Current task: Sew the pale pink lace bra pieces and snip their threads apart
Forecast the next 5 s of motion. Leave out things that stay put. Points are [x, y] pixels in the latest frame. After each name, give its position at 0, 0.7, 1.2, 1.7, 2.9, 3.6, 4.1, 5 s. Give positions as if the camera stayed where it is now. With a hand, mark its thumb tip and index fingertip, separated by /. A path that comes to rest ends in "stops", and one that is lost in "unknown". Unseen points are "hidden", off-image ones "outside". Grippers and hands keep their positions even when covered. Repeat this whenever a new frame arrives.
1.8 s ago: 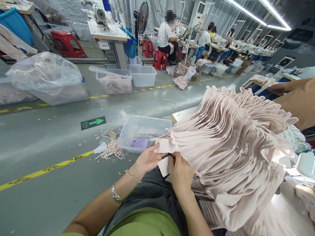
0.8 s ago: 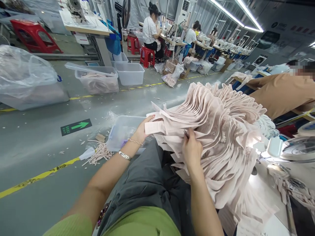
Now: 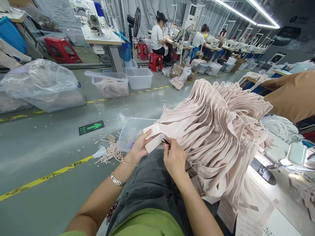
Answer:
orange thread snips: [166, 142] [162, 144] [166, 146] [165, 147] [168, 149] [168, 151] [169, 150] [170, 153]
left hand: [152, 131]/[157, 129] [154, 137]/[157, 135] [154, 138]/[156, 136] [155, 143]/[158, 140] [160, 148]/[165, 146] [157, 141]/[161, 140] [165, 157]/[166, 155] [169, 162]/[169, 156]
right hand: [166, 144]/[166, 142] [161, 144]/[162, 144] [165, 146]/[166, 143] [165, 146]/[166, 146] [168, 147]/[169, 149] stops

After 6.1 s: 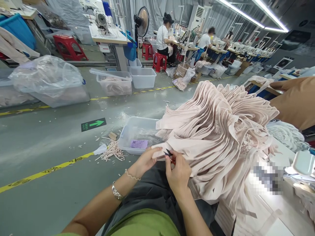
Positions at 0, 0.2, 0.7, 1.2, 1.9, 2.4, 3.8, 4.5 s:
orange thread snips: [170, 155] [170, 159] [172, 153] [170, 159] [172, 153] [171, 157] [171, 163] [174, 159]
left hand: [164, 149]/[166, 148] [160, 138]/[165, 136] [163, 149]/[166, 146] [160, 142]/[165, 142] [167, 153]/[168, 150] [161, 143]/[166, 143] [166, 146]/[166, 145] [169, 158]/[168, 151]
right hand: [169, 155]/[170, 153] [169, 158]/[171, 155] [171, 150]/[171, 152] [169, 157]/[171, 154] [171, 154]/[171, 152] [170, 155]/[172, 153] [171, 164]/[173, 161] [174, 157]/[176, 158]

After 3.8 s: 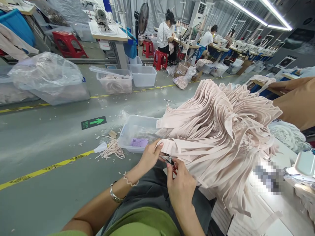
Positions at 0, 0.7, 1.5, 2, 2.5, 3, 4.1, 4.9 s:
stack of pale pink lace bra pieces: [222, 134] [221, 135] [221, 135] [221, 134] [221, 131] [221, 132] [215, 129] [212, 125]
orange thread snips: [171, 163] [175, 158] [173, 156] [177, 157] [176, 164] [174, 161] [185, 135] [174, 158]
left hand: [167, 145]/[166, 144] [169, 157]/[169, 150] [164, 142]/[164, 139] [172, 168]/[173, 165] [165, 139]/[166, 134] [167, 143]/[165, 136] [167, 139]/[169, 137] [162, 144]/[167, 137]
right hand: [171, 163]/[173, 160] [175, 157]/[176, 157] [173, 154]/[174, 154] [179, 156]/[178, 152] [174, 163]/[177, 159] [173, 159]/[174, 160] [189, 138]/[184, 130] [174, 160]/[173, 155]

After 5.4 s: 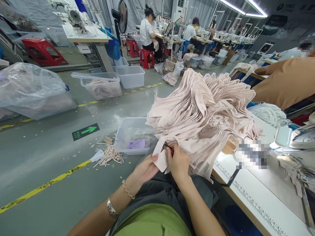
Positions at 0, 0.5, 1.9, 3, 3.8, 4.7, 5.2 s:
orange thread snips: [170, 148] [173, 155] [178, 169] [180, 174] [185, 186] [290, 221] hidden
left hand: [162, 155]/[165, 150] [157, 146]/[160, 141] [163, 154]/[169, 148] [176, 179]/[172, 156] [166, 163]/[171, 159] [162, 153]/[174, 147] [164, 152]/[177, 149]
right hand: [169, 147]/[170, 148] [171, 155]/[173, 152] [176, 168]/[178, 165] [180, 174]/[181, 172] [184, 185]/[186, 181] [285, 213]/[291, 215] [193, 195]/[195, 193]

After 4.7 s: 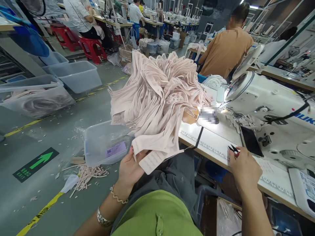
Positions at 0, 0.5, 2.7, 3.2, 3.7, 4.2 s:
stack of pale pink lace bra pieces: [157, 98] [159, 97] hidden hidden [137, 161] [134, 159]
right hand: [230, 148]/[235, 147] [170, 167]/[172, 165] unknown

